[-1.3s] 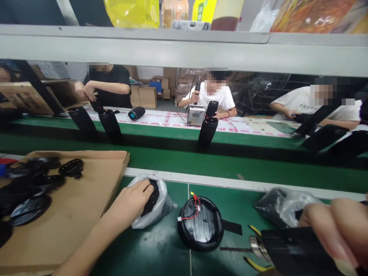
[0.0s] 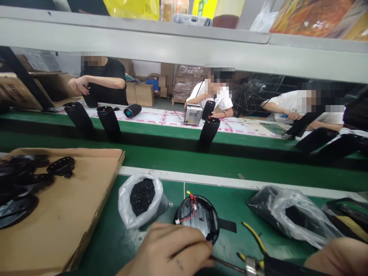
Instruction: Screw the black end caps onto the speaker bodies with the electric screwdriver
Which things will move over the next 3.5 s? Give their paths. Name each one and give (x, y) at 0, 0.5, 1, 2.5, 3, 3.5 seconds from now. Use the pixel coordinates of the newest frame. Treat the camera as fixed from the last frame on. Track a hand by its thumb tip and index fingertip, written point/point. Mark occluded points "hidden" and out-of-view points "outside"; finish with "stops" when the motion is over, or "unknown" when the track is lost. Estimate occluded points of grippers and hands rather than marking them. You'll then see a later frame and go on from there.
black electric screwdriver: hidden hidden (254, 210) hidden hidden (192, 157)
left hand: (217, 258)/(213, 249) (209, 233)/(208, 230) (207, 268)/(187, 194) (204, 262)/(189, 198) (205, 262)/(188, 199) (204, 258)/(189, 197)

